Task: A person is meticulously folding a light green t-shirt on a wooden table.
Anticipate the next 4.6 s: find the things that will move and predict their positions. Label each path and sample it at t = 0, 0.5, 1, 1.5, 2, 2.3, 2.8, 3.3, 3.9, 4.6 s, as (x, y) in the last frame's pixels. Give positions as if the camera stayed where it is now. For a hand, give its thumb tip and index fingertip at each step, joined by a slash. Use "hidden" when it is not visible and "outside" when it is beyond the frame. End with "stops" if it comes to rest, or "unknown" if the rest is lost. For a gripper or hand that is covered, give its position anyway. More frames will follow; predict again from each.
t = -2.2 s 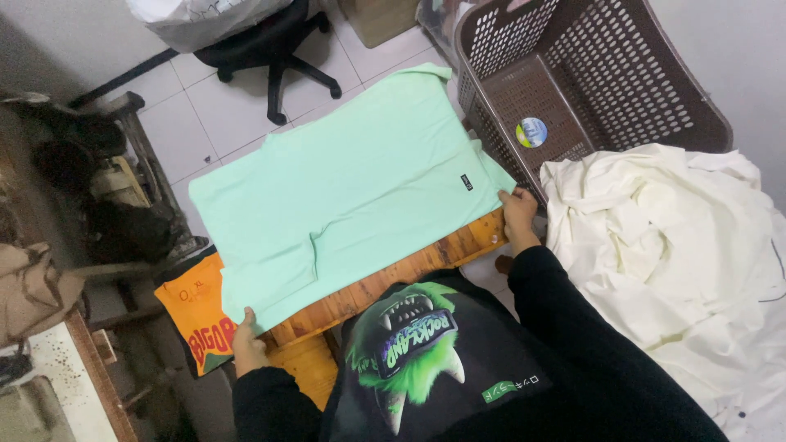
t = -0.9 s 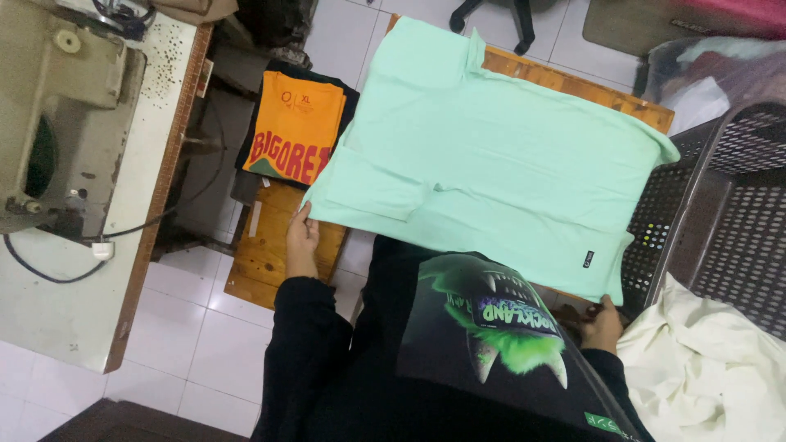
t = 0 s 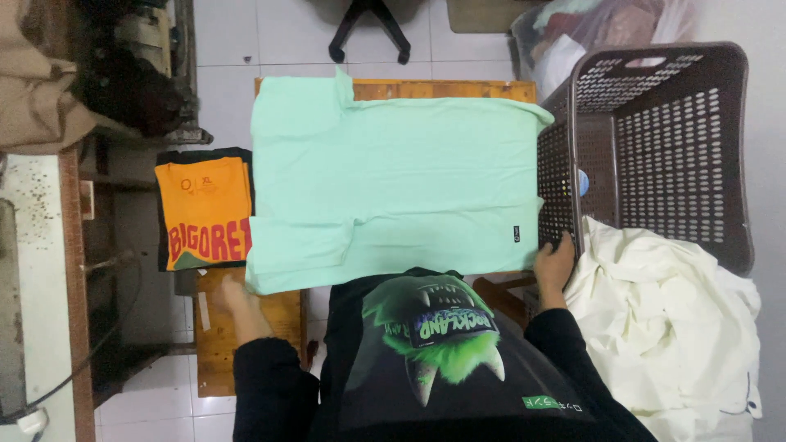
light green t-shirt: (399, 184) (396, 183) (408, 173) (398, 175) (393, 208) (396, 227) (401, 233) (403, 230) (405, 219) (409, 193)
left hand: (234, 267)/(229, 273) (262, 130)/(254, 118) (302, 86)/(288, 76) (255, 106)/(250, 88) (229, 189)/(206, 160) (234, 249)/(210, 226) (260, 294)/(259, 283) (264, 225)/(261, 217) (305, 173)/(299, 181) (370, 179)/(354, 156)
right hand: (547, 241)/(564, 233) (535, 138)/(533, 123) (535, 113)/(533, 105) (564, 115)/(553, 117) (567, 178)/(556, 167) (560, 218)/(549, 205) (546, 242)/(540, 232) (534, 201)/(538, 186) (525, 163)/(533, 172) (496, 165)/(521, 143)

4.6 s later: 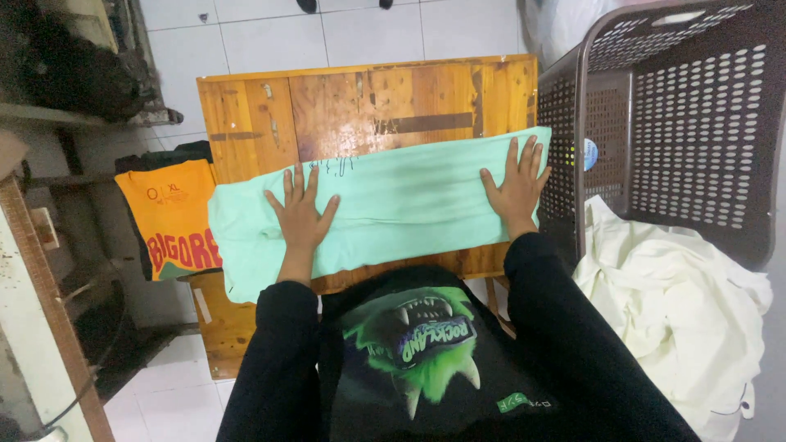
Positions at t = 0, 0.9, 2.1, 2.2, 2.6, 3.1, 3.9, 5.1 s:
light green t-shirt: (383, 209) (392, 196) (403, 190) (402, 193) (392, 197) (376, 204) (363, 204) (366, 204)
left hand: (337, 196)/(316, 169) (363, 175)/(355, 148) (410, 184)/(404, 151) (411, 184)/(405, 150) (407, 185)/(402, 153) (310, 193)/(296, 171) (284, 268)/(264, 243) (268, 221)/(230, 180)
right hand: (482, 170)/(513, 140) (552, 142)/(566, 124) (493, 190)/(503, 163) (529, 180)/(545, 160) (454, 159)/(451, 133) (470, 176)/(473, 147) (316, 227)/(313, 190) (359, 187)/(362, 183)

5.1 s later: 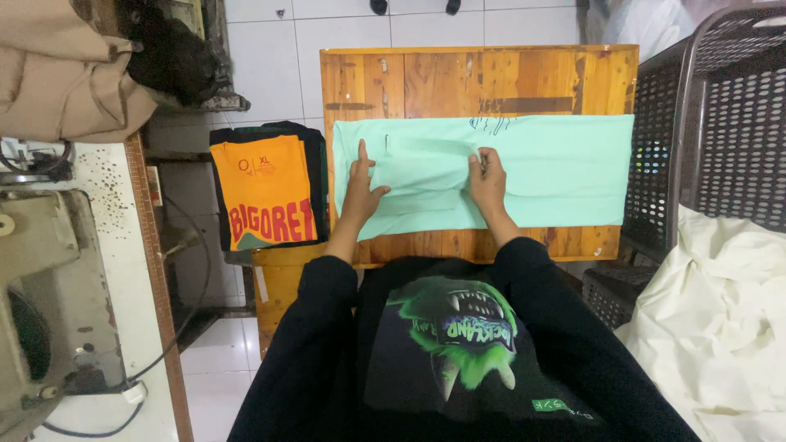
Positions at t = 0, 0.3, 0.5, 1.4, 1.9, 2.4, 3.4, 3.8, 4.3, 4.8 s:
light green t-shirt: (484, 173) (486, 172) (489, 170) (484, 172) (487, 175) (505, 177) (546, 192) (497, 187) (507, 187) (512, 183)
left hand: (387, 184)/(360, 141) (396, 189)/(375, 149) (422, 196)/(427, 169) (407, 216)/(403, 188) (397, 214)/(392, 183) (399, 210)/(377, 185) (570, 227)/(564, 210) (554, 201)/(521, 188) (557, 221)/(564, 190) (577, 207)/(567, 172)
right hand: (475, 158)/(476, 155) (465, 160)/(480, 138) (439, 179)/(446, 148) (447, 179)/(447, 149) (606, 201)/(630, 184) (670, 188)/(648, 202) (710, 182)/(719, 170) (552, 233)/(551, 209) (598, 203)/(609, 176) (609, 175)/(626, 147)

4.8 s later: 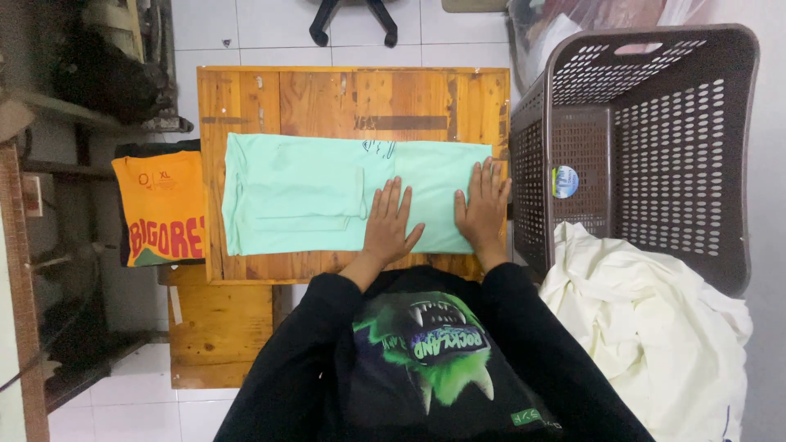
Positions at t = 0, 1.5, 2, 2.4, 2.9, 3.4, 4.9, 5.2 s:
light green t-shirt: (360, 196) (359, 202) (327, 193) (311, 201) (304, 200) (320, 193) (339, 194) (376, 178)
left hand: (425, 222)/(410, 186) (454, 204)/(453, 173) (287, 199)/(291, 180) (274, 213)/(271, 196) (287, 203)/(275, 174) (304, 198)/(284, 169) (335, 241)/(308, 207) (341, 230)/(334, 205)
right hand: (457, 190)/(474, 163) (438, 214)/(444, 179) (326, 226)/(321, 211) (336, 233)/(355, 205) (325, 200)/(341, 168) (324, 178)/(354, 137) (364, 197)/(371, 169) (388, 163)/(396, 132)

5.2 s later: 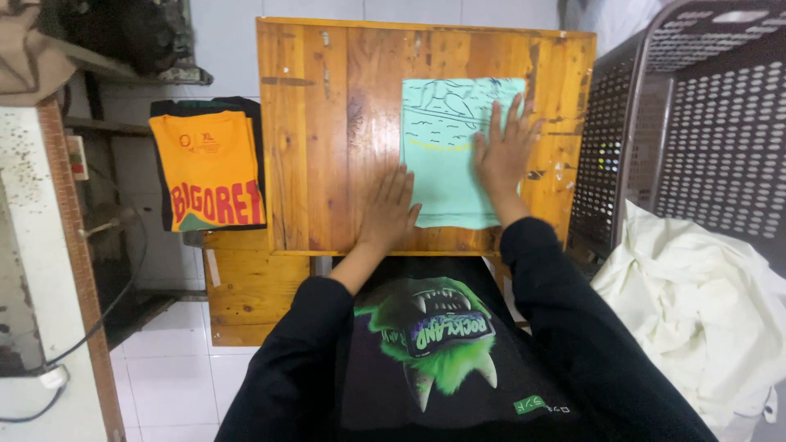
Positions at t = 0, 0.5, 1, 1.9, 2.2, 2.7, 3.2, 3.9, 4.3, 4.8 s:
light green t-shirt: (462, 153) (466, 161) (466, 159) (464, 171) (465, 183) (463, 169) (462, 171) (482, 100) (456, 132) (446, 157)
left hand: (421, 207)/(412, 181) (406, 208)/(410, 193) (422, 211)/(413, 212) (435, 239)/(439, 205) (445, 178)/(444, 147) (428, 131)/(419, 106) (425, 132)/(405, 106) (409, 71)/(408, 49) (387, 197)/(398, 190) (412, 222)/(417, 196)
right hand: (474, 138)/(490, 106) (534, 195)/(537, 181) (521, 208)/(525, 206) (476, 218)/(482, 191) (451, 176)/(452, 147) (482, 123)/(497, 92) (527, 113)/(531, 90) (564, 69)/(571, 60) (512, 203)/(502, 201) (452, 219)/(459, 192)

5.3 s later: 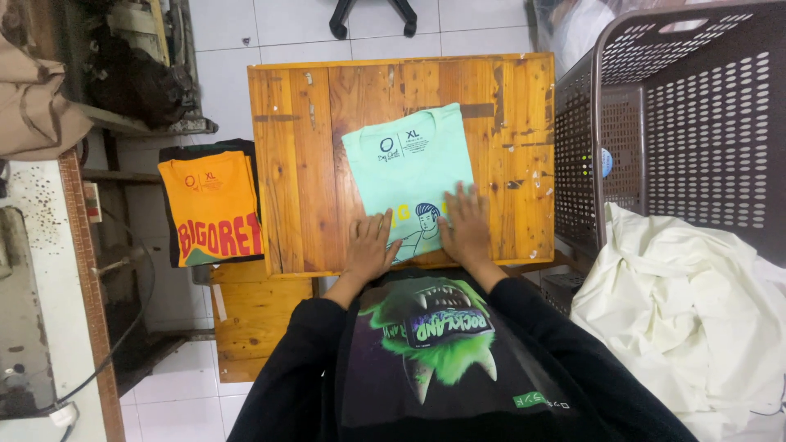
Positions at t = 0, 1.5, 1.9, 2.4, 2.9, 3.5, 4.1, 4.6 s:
light green t-shirt: (411, 182) (412, 171) (417, 180) (420, 221) (320, 265) (229, 363) (227, 340) (247, 318)
left hand: (402, 238)/(393, 209) (397, 238)/(369, 203) (386, 198)/(369, 195) (380, 217)/(389, 220) (295, 287)/(299, 277) (230, 389)/(235, 380) (225, 367)/(232, 362) (277, 346)/(275, 351)
right hand: (438, 217)/(441, 191) (450, 210)/(459, 181) (462, 172)/(470, 176) (448, 184)/(447, 187) (330, 235)/(329, 229) (223, 339)/(213, 331) (225, 313)/(220, 309) (257, 297)/(248, 288)

